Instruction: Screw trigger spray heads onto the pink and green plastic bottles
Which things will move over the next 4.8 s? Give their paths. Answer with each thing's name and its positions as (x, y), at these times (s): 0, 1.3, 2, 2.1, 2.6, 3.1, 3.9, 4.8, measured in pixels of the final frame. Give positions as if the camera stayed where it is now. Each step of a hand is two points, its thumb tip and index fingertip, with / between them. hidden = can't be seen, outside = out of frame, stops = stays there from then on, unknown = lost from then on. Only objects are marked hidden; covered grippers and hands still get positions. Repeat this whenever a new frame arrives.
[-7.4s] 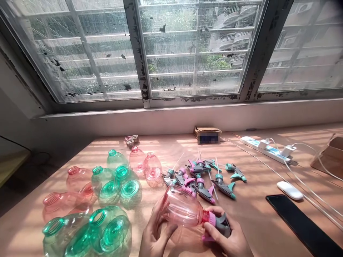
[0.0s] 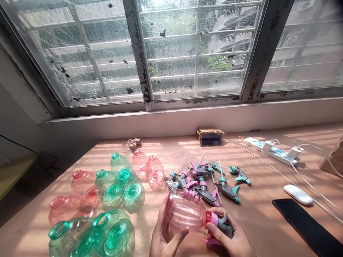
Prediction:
pink translucent plastic bottle: (186, 211) (184, 213) (182, 216) (183, 216) (186, 213) (189, 211) (183, 217) (176, 225)
pink and grey trigger spray head: (223, 226) (224, 229) (223, 231) (223, 230) (224, 227) (226, 223) (222, 230) (215, 238)
left hand: (185, 227)/(168, 197) (180, 220)/(165, 198) (178, 221)/(165, 201) (178, 221)/(166, 201) (183, 228)/(167, 199) (185, 224)/(170, 199) (178, 222)/(165, 200) (159, 219)/(160, 202)
right hand: (208, 223)/(207, 216) (205, 226)/(204, 219) (202, 233)/(203, 221) (202, 233)/(203, 221) (206, 229)/(206, 218) (210, 222)/(206, 217) (202, 236)/(201, 223) (202, 229)/(196, 235)

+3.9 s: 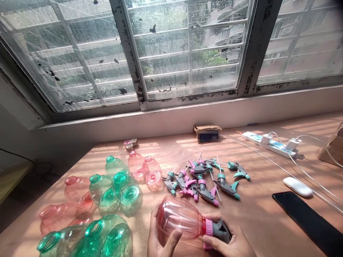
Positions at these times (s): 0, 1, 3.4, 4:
pink translucent plastic bottle: (181, 218) (173, 228) (252, 154) (252, 154)
pink and grey trigger spray head: (220, 231) (212, 242) (265, 137) (265, 137)
green translucent plastic bottle: (111, 238) (111, 238) (111, 238) (187, 214)
left hand: (175, 224)/(162, 202) (155, 222)/(157, 204) (110, 247)/(78, 238) (192, 226)/(169, 202)
right hand: (201, 236)/(201, 222) (200, 231)/(195, 236) (239, 207)/(246, 192) (216, 210)/(217, 189)

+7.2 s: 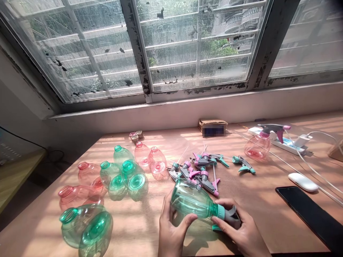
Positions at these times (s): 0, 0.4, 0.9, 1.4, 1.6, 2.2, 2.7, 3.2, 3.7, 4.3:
teal and grey trigger spray head: (230, 217) (229, 219) (234, 216) (231, 218) (234, 214) (234, 214) (234, 213) (236, 212) (235, 213) (233, 214)
left hand: (193, 210)/(176, 187) (188, 207)/(174, 188) (192, 211)/(175, 188) (191, 211)/(173, 190) (192, 212)/(177, 189) (196, 218)/(178, 188) (195, 217)/(177, 188) (193, 213)/(178, 188) (195, 215)/(177, 187) (192, 213)/(176, 189)
right hand: (214, 215)/(215, 207) (212, 219)/(213, 208) (216, 215)/(217, 208) (214, 217)/(216, 208) (217, 213)/(217, 204) (218, 213)/(217, 204) (218, 213)/(218, 206) (219, 210)/(219, 204) (219, 212)/(219, 205) (217, 214)/(218, 206)

